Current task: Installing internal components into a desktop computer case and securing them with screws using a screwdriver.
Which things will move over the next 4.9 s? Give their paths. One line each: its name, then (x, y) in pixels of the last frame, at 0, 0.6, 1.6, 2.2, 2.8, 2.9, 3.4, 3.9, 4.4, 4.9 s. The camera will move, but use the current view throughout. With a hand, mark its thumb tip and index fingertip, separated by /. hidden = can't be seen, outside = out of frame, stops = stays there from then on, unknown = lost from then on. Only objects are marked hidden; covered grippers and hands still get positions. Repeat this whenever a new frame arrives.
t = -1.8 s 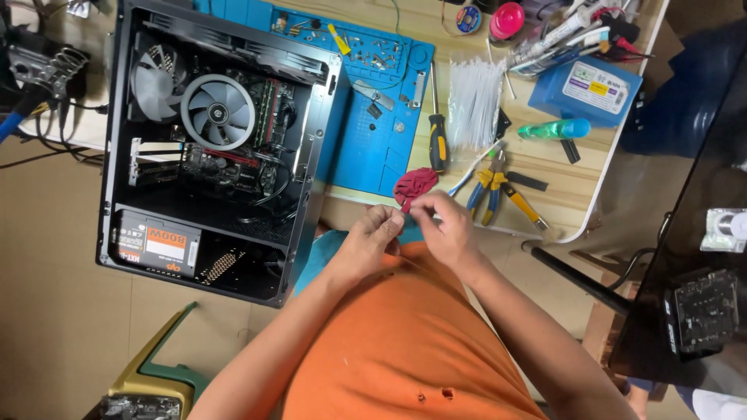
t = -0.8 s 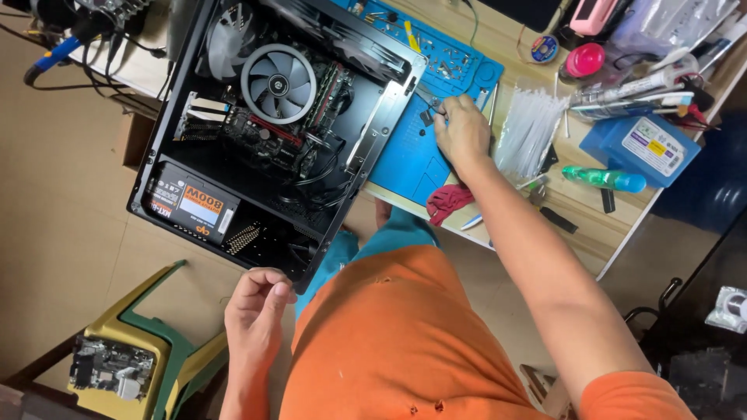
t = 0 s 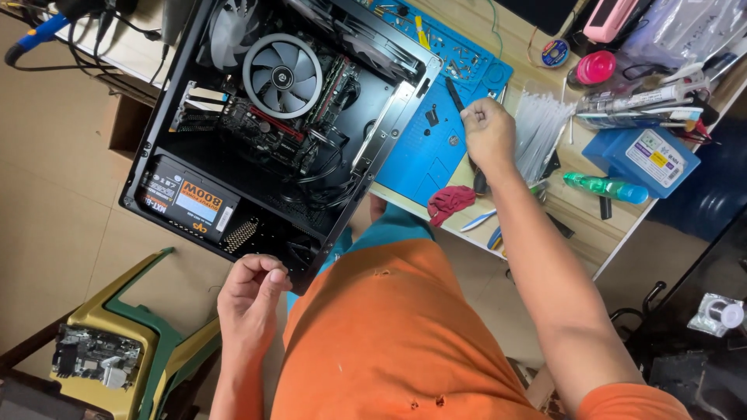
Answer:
flat dark metal bracket: (454, 94) (468, 114) stops
left hand: (277, 271)/(277, 268) (289, 267)/(291, 264) (482, 203)/(480, 201) outside outside outside outside outside outside outside
right hand: (466, 113)/(466, 118) (469, 136)/(469, 140) (522, 114)/(520, 114) outside outside outside outside outside outside outside

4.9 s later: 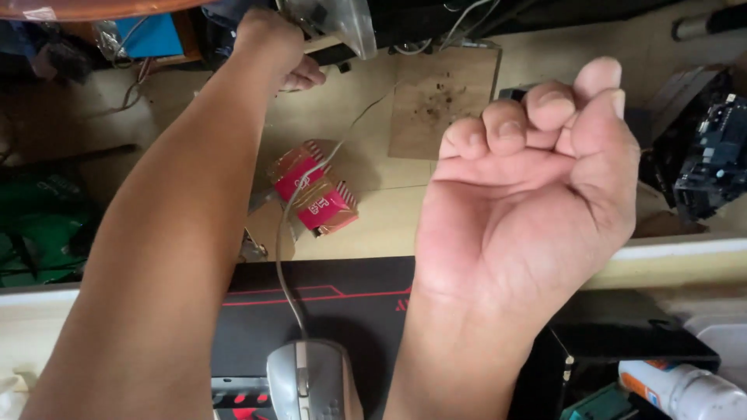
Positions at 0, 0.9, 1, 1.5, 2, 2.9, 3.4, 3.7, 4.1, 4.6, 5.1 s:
small square wooden box of screws: (317, 29) (249, 82) (217, 74) (53, 358) outside outside outside outside outside stops
clear plastic bag of small parts: (341, 21) (264, 96) (233, 89) (49, 402) outside outside outside outside outside outside outside
left hand: (289, 37)/(299, 57) (191, 129)/(176, 133) (163, 172)/(133, 132) outside outside outside outside outside outside outside outside
right hand: (604, 97)/(600, 70) (520, 74)/(517, 73) (494, 93)/(481, 71) (404, 113)/(385, 109) outside outside outside outside outside outside outside

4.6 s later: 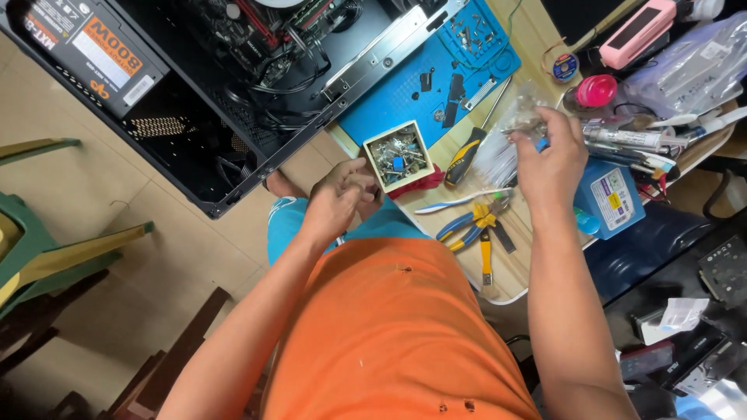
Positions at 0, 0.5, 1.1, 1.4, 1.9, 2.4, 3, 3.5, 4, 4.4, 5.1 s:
black and yellow screwdriver: (472, 145) (472, 145) (472, 145) (472, 145) (472, 145) (472, 145) (472, 145) (482, 157) (497, 211) (413, 297) (369, 282)
clear plastic bag of small parts: (522, 117) (506, 128) (528, 141) stops
small silver screw: hidden hidden hidden hidden hidden (445, 171) (351, 239) (314, 236) hidden hidden (294, 206)
left hand: (356, 187)/(360, 161) (381, 190)/(356, 144) (359, 206)/(341, 168) (359, 209)/(345, 176) (359, 201)/(356, 171) (410, 192)/(413, 164) (382, 233)/(384, 226) (321, 261)/(312, 257) (228, 260)/(220, 253) (264, 225)/(266, 216) (288, 208)/(287, 203)
right hand: (514, 135)/(539, 109) (484, 146)/(506, 121) (403, 145)/(406, 141) (399, 141)/(404, 141) (435, 144)/(433, 153) (444, 173)/(436, 171) (448, 198)/(447, 179) (462, 185)/(486, 162) (509, 255)/(514, 227) (435, 337)/(430, 317) (403, 320)/(390, 300)

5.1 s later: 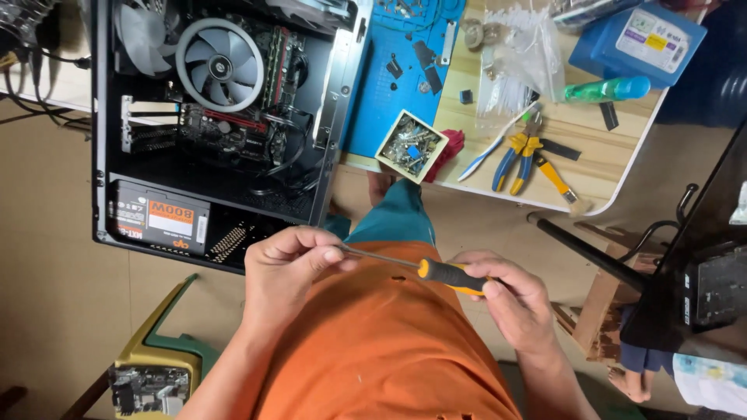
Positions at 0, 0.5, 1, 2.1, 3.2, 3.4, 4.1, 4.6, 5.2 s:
black and yellow screwdriver: (438, 272) (420, 254) (371, 172) (294, 194) (270, 182) (292, 174) (293, 178) (271, 187) (311, 174)
small silver screw: (342, 247) (320, 228) (287, 134) hidden hidden hidden hidden hidden hidden
left hand: (338, 252)/(336, 247) (325, 233)/(324, 217) (329, 168)/(300, 115) (348, 165)/(312, 113) (345, 167)/(312, 114) (341, 169)/(304, 106) (339, 173)/(324, 145) (340, 173)/(325, 143) (347, 174)/(329, 143)
right hand: (489, 287)/(468, 275) (465, 277)/(473, 243) (408, 189)/(430, 165) (343, 211)/(324, 186) (326, 198)/(294, 156) (300, 175)/(354, 155) (329, 190)/(340, 171) (311, 198)/(299, 179) (300, 177)/(353, 149)

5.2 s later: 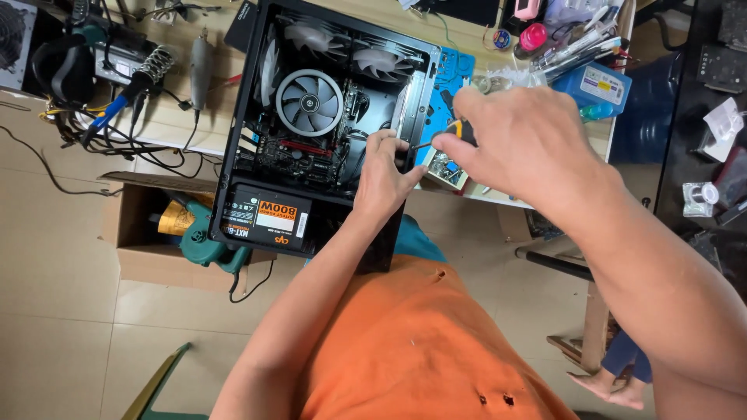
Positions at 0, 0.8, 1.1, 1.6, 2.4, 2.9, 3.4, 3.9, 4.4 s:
black and yellow screwdriver: (453, 133) (536, 190) (552, 213) (542, 175) (516, 151) (534, 161) (537, 152) (517, 153) (531, 151)
small silver screw: hidden (440, 176) (455, 196) hidden hidden hidden hidden hidden hidden
left hand: (424, 170)/(407, 149) (441, 178)/(442, 165) (450, 196)/(455, 188) (465, 207)/(469, 201) (442, 220)/(445, 221) (458, 177)/(457, 160) (447, 176)/(435, 153) (454, 180)/(450, 166) (453, 175)/(452, 172)
right hand: (438, 140)/(477, 117) (548, 202)/(559, 184) (578, 220)/(577, 209) (542, 190)/(549, 173) (524, 155)/(528, 145) (551, 167)/(550, 149) (540, 163)/(543, 145) (524, 163)/(523, 146) (547, 157)/(544, 142)

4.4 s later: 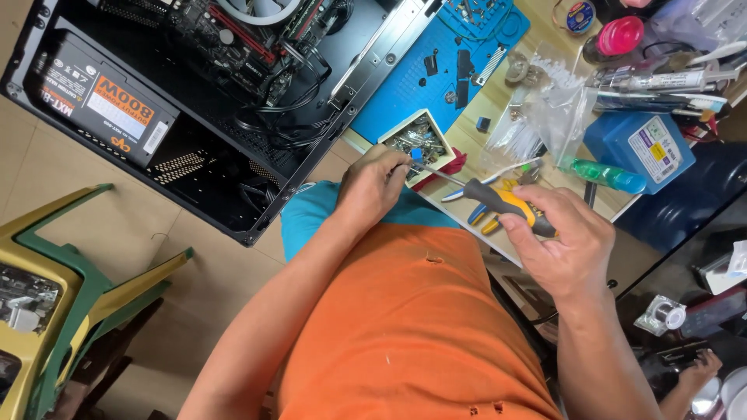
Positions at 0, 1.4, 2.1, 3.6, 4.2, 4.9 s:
black and yellow screwdriver: (490, 197) (500, 182) (490, 175) (490, 175) (490, 175) hidden
left hand: (405, 166)/(409, 161) (414, 128)/(416, 134) (417, 161)/(420, 159) (389, 178)/(397, 159) (393, 170)/(399, 162) (395, 168)/(401, 134)
right hand: (505, 216)/(517, 193) (494, 195)/(515, 181) (447, 166)/(440, 146) (428, 153)/(415, 133) (424, 172)/(410, 164) (438, 159)/(409, 146)

